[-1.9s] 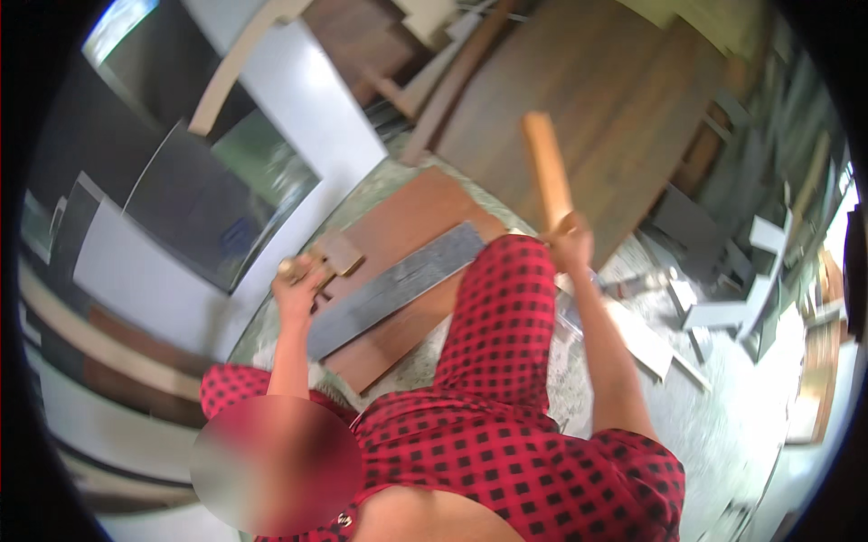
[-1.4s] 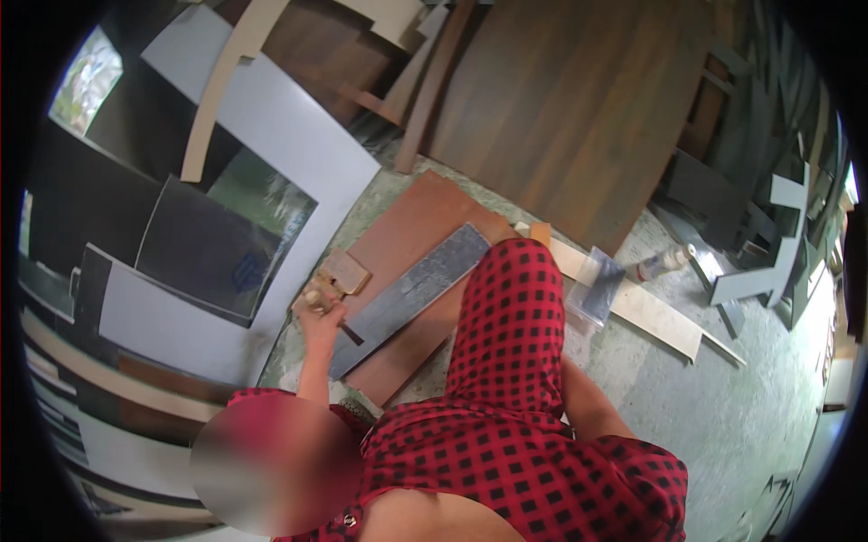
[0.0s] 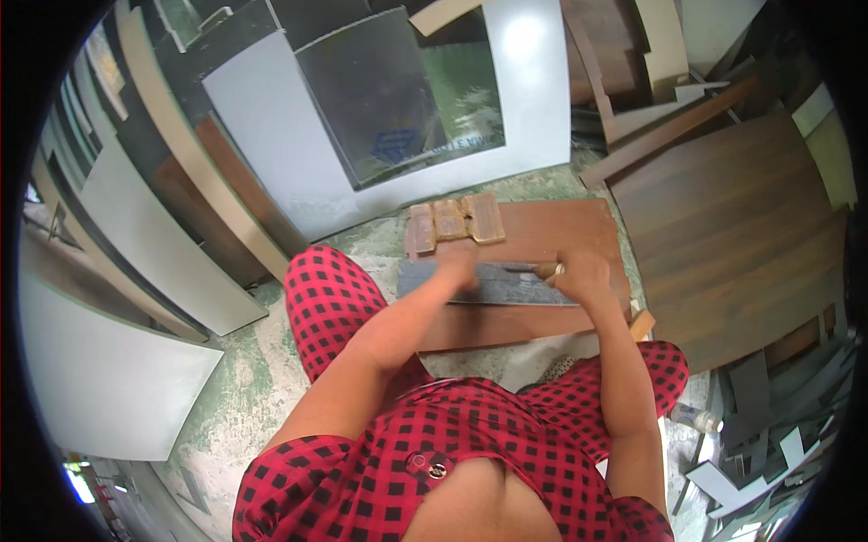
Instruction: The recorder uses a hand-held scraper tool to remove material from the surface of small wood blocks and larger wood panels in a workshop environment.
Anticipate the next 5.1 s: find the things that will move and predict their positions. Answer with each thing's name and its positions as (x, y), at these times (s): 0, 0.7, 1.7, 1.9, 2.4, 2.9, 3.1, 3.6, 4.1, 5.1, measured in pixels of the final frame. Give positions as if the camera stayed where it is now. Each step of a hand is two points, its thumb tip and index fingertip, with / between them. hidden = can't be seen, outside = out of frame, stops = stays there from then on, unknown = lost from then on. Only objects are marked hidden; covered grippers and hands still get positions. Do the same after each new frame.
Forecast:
wooden-handled chisel: (538, 270) (555, 280) (547, 259) (547, 260) (511, 276) hidden hidden hidden hidden hidden
gray laminate strip: (495, 285) (511, 286) (506, 284) (506, 284) (454, 279) (474, 282) stops
left hand: (471, 284)/(474, 255) (495, 300)/(518, 278) (500, 274)/(503, 255) (518, 272)/(519, 253) (504, 254)/(499, 249) (666, 483)/(700, 450) (688, 485)/(736, 461) (580, 538)/(592, 510) (309, 253)/(298, 261) (527, 416)/(523, 277)
right hand: (552, 274)/(562, 272) (564, 280)/(569, 275) (557, 269)/(559, 251) (549, 266)/(552, 252) (512, 292)/(509, 277) (491, 296)/(485, 289) (486, 298)/(480, 285) (486, 296)/(481, 282) (487, 293)/(483, 276) (503, 295)/(499, 282)

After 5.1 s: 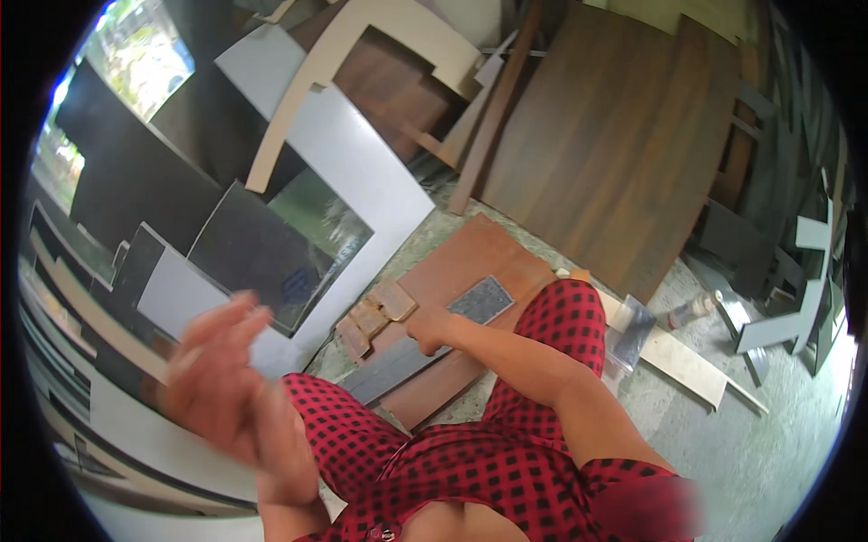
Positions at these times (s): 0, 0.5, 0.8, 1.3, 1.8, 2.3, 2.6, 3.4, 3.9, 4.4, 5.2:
right hand: (434, 349)/(427, 340) (435, 350)/(428, 344) (437, 352)/(427, 346) (427, 351)/(421, 342) (430, 353)/(423, 345) (430, 354)/(422, 345) (435, 349)/(427, 343) (437, 344)/(431, 338) (439, 345)/(432, 338) (442, 348)/(432, 338) (429, 329)/(427, 320)

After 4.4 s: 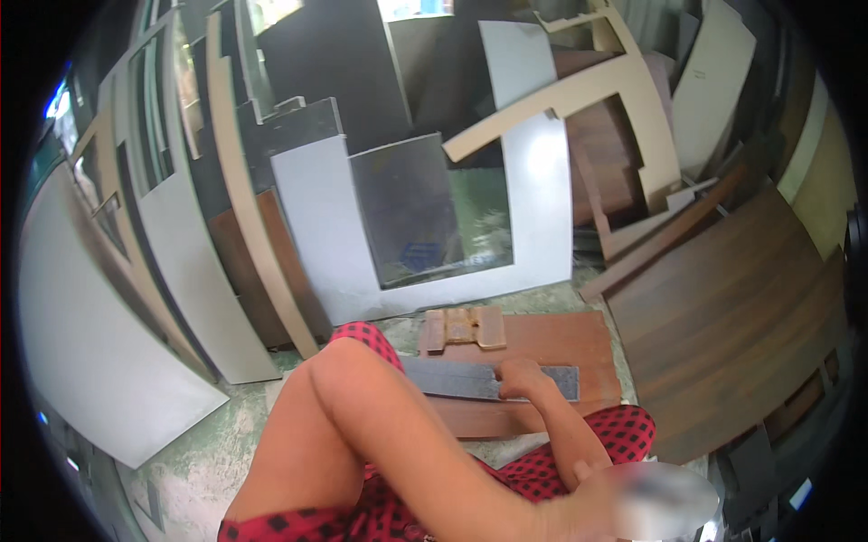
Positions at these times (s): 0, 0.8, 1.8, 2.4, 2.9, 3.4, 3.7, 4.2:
long orange wooden block: (636, 414) (636, 414) (636, 414) (636, 414) (636, 414) (608, 444) (640, 433) (761, 335)
wooden-handled chisel: (498, 373) hidden (493, 350) (498, 345) (493, 351) (494, 355) (497, 352) (503, 345)
left hand: (586, 537)/(586, 513) (617, 427)/(635, 407) (509, 386)/(519, 355) (509, 382)/(516, 364) (501, 368)/(504, 354) (506, 365)/(503, 352) (509, 363)/(506, 354) (513, 353)/(507, 345)
right hand: (504, 394)/(501, 381) (509, 374)/(511, 365) (490, 344)/(505, 345) (488, 348)/(504, 338) (647, 417)/(648, 420) (568, 463)/(598, 467) (605, 460)/(609, 458) (716, 377)/(740, 354)

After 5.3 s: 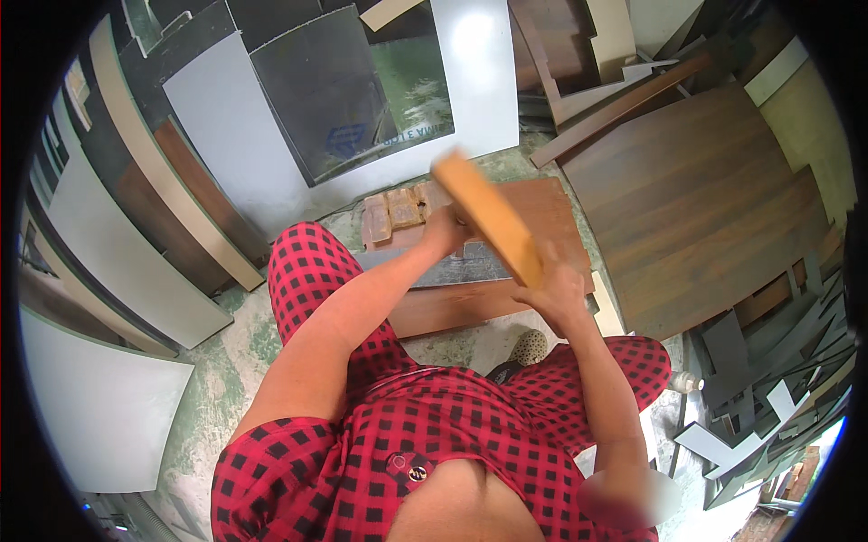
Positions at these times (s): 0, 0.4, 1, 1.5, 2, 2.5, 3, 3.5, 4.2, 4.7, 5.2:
long orange wooden block: (496, 228) (542, 209) (530, 209) (504, 231) (524, 209) (502, 234) (494, 234) (537, 214) (511, 219) (516, 225) (526, 211)
wooden-handled chisel: (460, 225) (476, 227) (475, 223) (474, 226) (480, 228) (473, 228) (473, 226) (473, 223) (473, 221) (474, 227) (476, 228)
right hand: (513, 291)/(536, 240) (536, 277)/(566, 232) (532, 283)/(565, 233) (523, 296)/(547, 243) (528, 288)/(563, 237) (520, 300)/(543, 249) (514, 301)/(535, 256) (533, 287)/(564, 244) (517, 292)/(547, 247) (521, 297)/(547, 254) (520, 294)/(554, 247)

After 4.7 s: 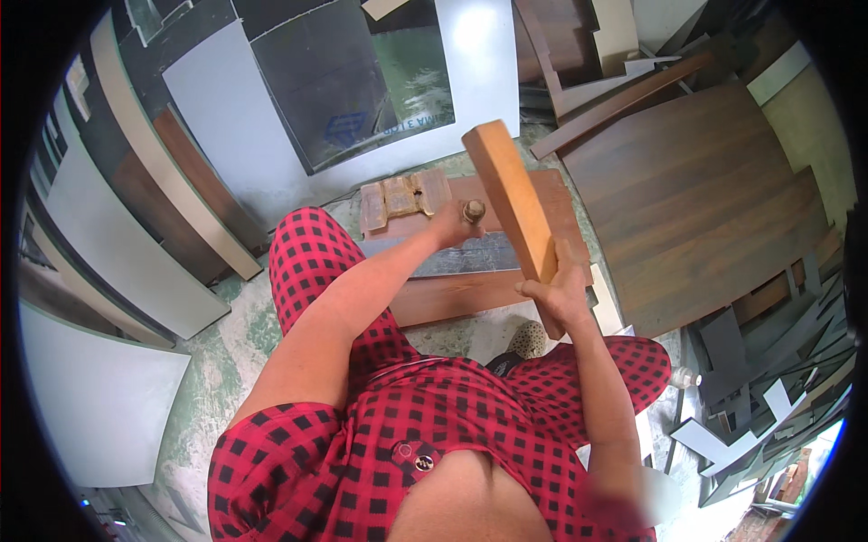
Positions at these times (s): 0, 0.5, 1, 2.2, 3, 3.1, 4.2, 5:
long orange wooden block: (517, 214) (527, 200) (521, 202) (515, 189) (504, 212) (509, 208) (508, 195) (505, 201)

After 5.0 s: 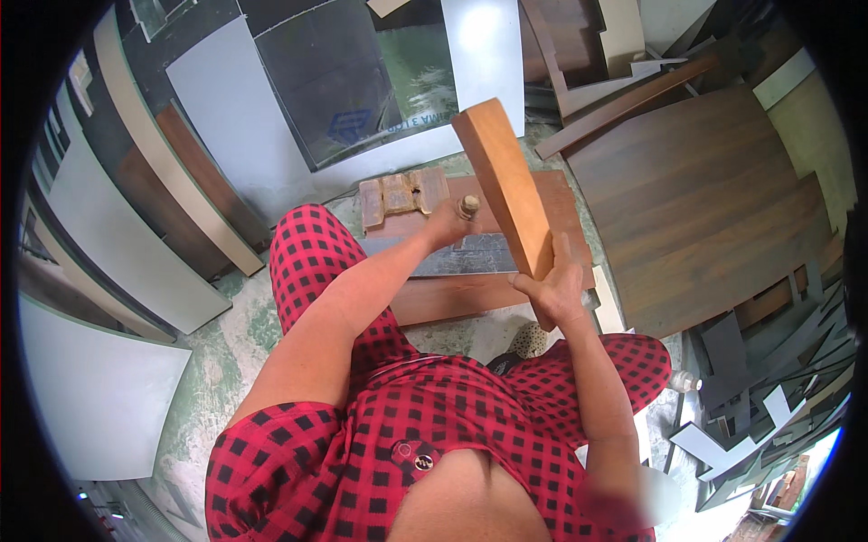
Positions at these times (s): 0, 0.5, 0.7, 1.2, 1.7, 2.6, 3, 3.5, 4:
long orange wooden block: (509, 201) (522, 194) (498, 224) (524, 200) (498, 203) (520, 196) (489, 219) stops

